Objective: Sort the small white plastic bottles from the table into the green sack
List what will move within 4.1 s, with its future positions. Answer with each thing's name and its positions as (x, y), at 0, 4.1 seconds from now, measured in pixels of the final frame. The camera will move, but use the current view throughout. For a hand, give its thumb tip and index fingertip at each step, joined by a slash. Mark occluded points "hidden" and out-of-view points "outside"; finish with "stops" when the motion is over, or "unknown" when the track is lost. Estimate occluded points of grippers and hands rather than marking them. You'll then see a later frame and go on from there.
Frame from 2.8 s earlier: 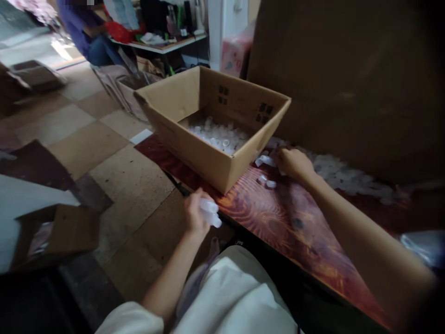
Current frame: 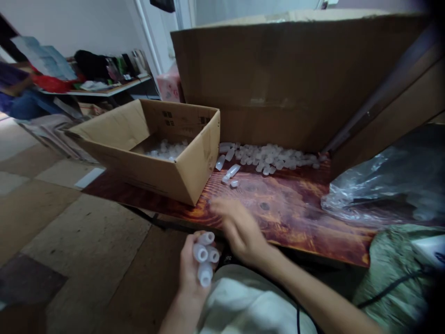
bunch of small white plastic bottles: (205, 257) (199, 238)
left hand: (201, 233)/(202, 237) (197, 217)/(198, 218)
right hand: (224, 216)/(213, 206) (213, 196)/(206, 191)

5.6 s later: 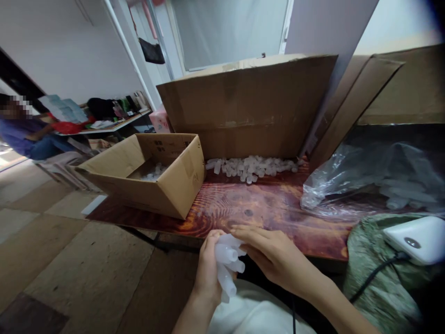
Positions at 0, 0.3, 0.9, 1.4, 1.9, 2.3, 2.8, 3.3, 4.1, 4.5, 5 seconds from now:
bunch of small white plastic bottles: (228, 263) (236, 268) (248, 276) (246, 280) (233, 269) (238, 266) stops
left hand: (220, 233)/(222, 237) (229, 237)/(230, 244) (241, 241)/(242, 250) (241, 245)/(240, 254) (229, 238)/(238, 247) (230, 237)/(229, 247) (231, 237)/(233, 248) (228, 238)/(234, 248) unknown
right hand: (246, 245)/(229, 237) (258, 254)/(238, 246) (272, 283)/(261, 248) (267, 267)/(257, 261) (265, 261)/(267, 264) (261, 270)/(251, 261) (259, 267)/(270, 275) (261, 271)/(259, 271) (265, 275)/(242, 265) (257, 267)/(264, 273) (259, 265)/(263, 269)

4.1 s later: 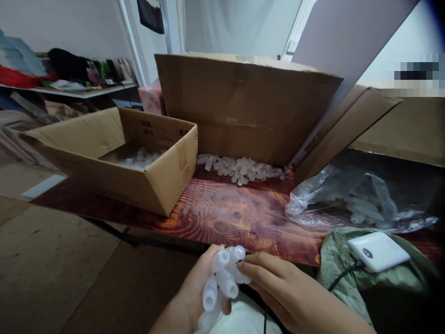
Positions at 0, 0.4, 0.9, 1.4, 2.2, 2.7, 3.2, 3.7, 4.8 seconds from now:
bunch of small white plastic bottles: (227, 275) (228, 276) (230, 273) (227, 270) (202, 238) (200, 236) (210, 234) (228, 249) (227, 261)
handful of translucent bottle caps: hidden hidden hidden hidden (236, 176) (252, 185) (244, 218) hidden (276, 278)
right hand: (256, 285)/(234, 273) (247, 276)/(253, 281) (251, 274)/(252, 277) (249, 268)/(247, 267) (230, 180)/(234, 176) (249, 172)/(245, 179) (241, 224)/(236, 209) (253, 251)/(238, 245) (246, 288)/(245, 257)

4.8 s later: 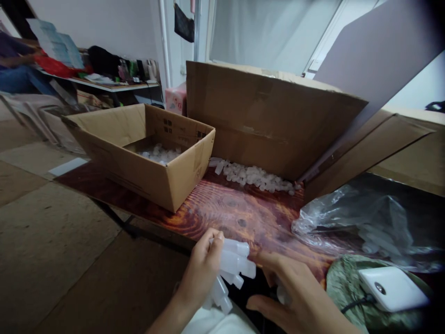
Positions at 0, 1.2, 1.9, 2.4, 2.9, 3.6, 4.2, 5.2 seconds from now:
bunch of small white plastic bottles: (231, 267) (234, 270) (216, 256) (213, 260) (222, 264) (229, 266) (231, 266) (235, 271)
handful of translucent bottle caps: (283, 293) hidden (272, 312) outside (250, 286) hidden hidden hidden
left hand: (222, 234)/(223, 250) (226, 236)/(225, 252) (206, 225)/(217, 231) (203, 230)/(212, 236) (209, 233)/(211, 239) (215, 236)/(218, 244) (217, 235)/(221, 243) (223, 240)/(226, 248)
right hand: (251, 297)/(252, 266) (255, 278)/(249, 262) (261, 284)/(257, 273) (239, 303)/(233, 301) (241, 288)/(242, 275) (242, 290)/(244, 290) (256, 297)/(246, 271) (251, 292)/(253, 289)

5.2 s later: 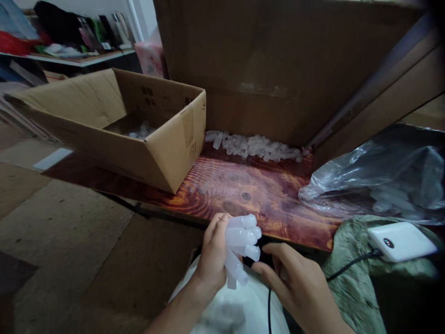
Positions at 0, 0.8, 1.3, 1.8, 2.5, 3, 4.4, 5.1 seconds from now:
bunch of small white plastic bottles: (241, 244) (223, 231) (230, 234) (228, 235) (228, 238) (232, 237) (258, 210) (265, 214)
left hand: (227, 216)/(231, 223) (210, 207)/(220, 208) (211, 212)/(216, 216) (208, 211)/(214, 218) (209, 213)/(214, 221) (212, 213)/(217, 217) (240, 187)/(255, 194) (249, 191)/(263, 199)
right hand: (259, 262)/(261, 258) (256, 254)/(255, 255) (238, 269)/(240, 262) (232, 276)/(237, 252) (244, 274)/(244, 263) (244, 264)/(241, 257) (277, 269)/(283, 255) (291, 287)/(288, 253)

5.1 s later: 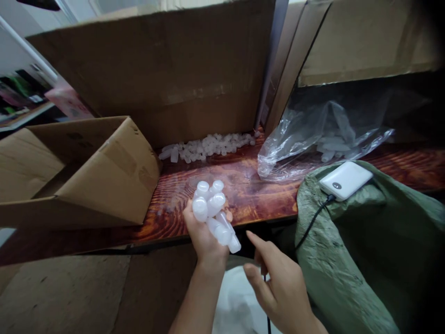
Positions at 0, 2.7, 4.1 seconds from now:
left hand: (192, 197)/(208, 199) (183, 143)/(173, 148) (185, 147)/(178, 148)
right hand: (244, 270)/(243, 238) (249, 184)/(246, 179) (233, 151)/(235, 152)

